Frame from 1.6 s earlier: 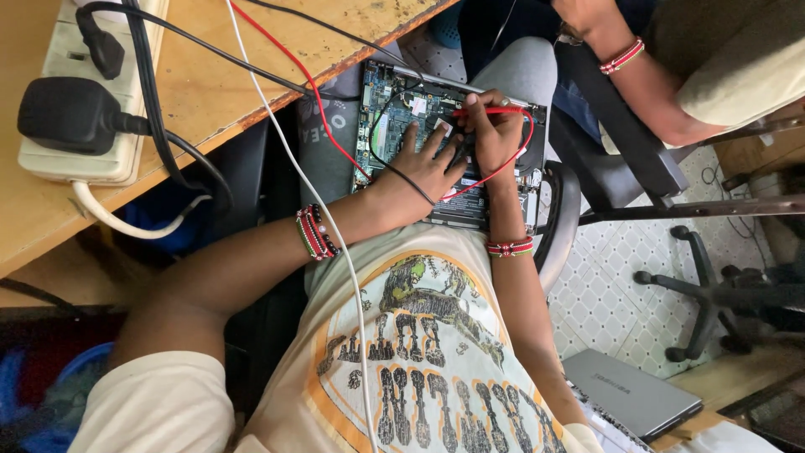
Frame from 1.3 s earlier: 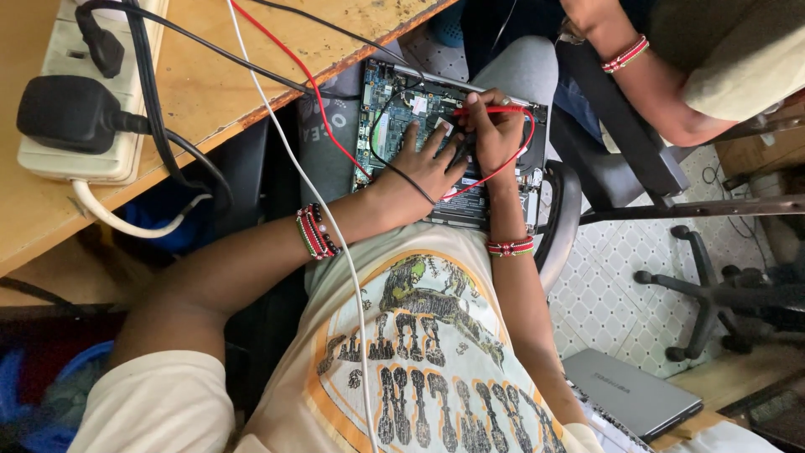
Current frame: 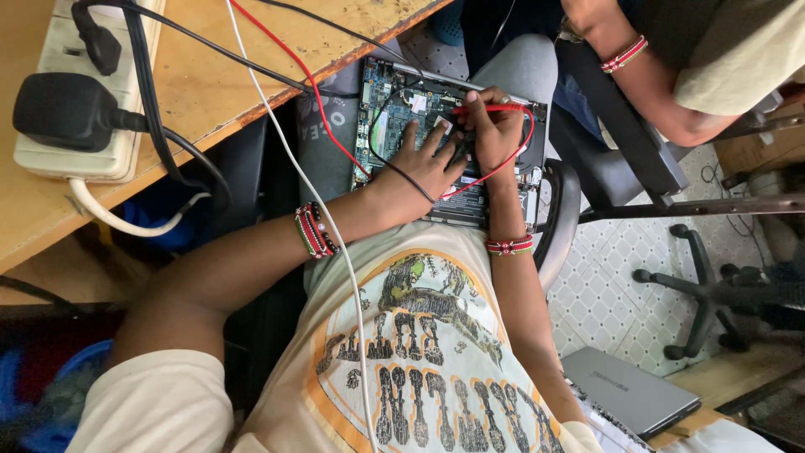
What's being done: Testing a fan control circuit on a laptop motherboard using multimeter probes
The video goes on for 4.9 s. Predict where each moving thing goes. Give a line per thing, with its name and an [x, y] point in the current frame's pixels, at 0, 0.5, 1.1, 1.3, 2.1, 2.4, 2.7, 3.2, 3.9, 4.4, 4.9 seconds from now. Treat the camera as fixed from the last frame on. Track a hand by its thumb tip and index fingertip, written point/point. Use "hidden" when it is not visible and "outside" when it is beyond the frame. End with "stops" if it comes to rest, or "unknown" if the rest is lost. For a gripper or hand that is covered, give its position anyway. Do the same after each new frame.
red multimeter probe: [489, 108] [489, 108] [489, 107] [489, 109] [490, 107] [490, 107] [490, 108] [492, 107] [487, 111] [449, 126] [492, 108]
right hand: [470, 93]/[466, 104] [471, 92]/[466, 103] [471, 93]/[466, 104] [470, 93]/[466, 104] [471, 93]/[466, 104] [470, 93]/[466, 105] [470, 93]/[466, 105] [475, 92]/[469, 103] [468, 91]/[462, 91] [421, 115]/[422, 119] [477, 90]/[468, 95]

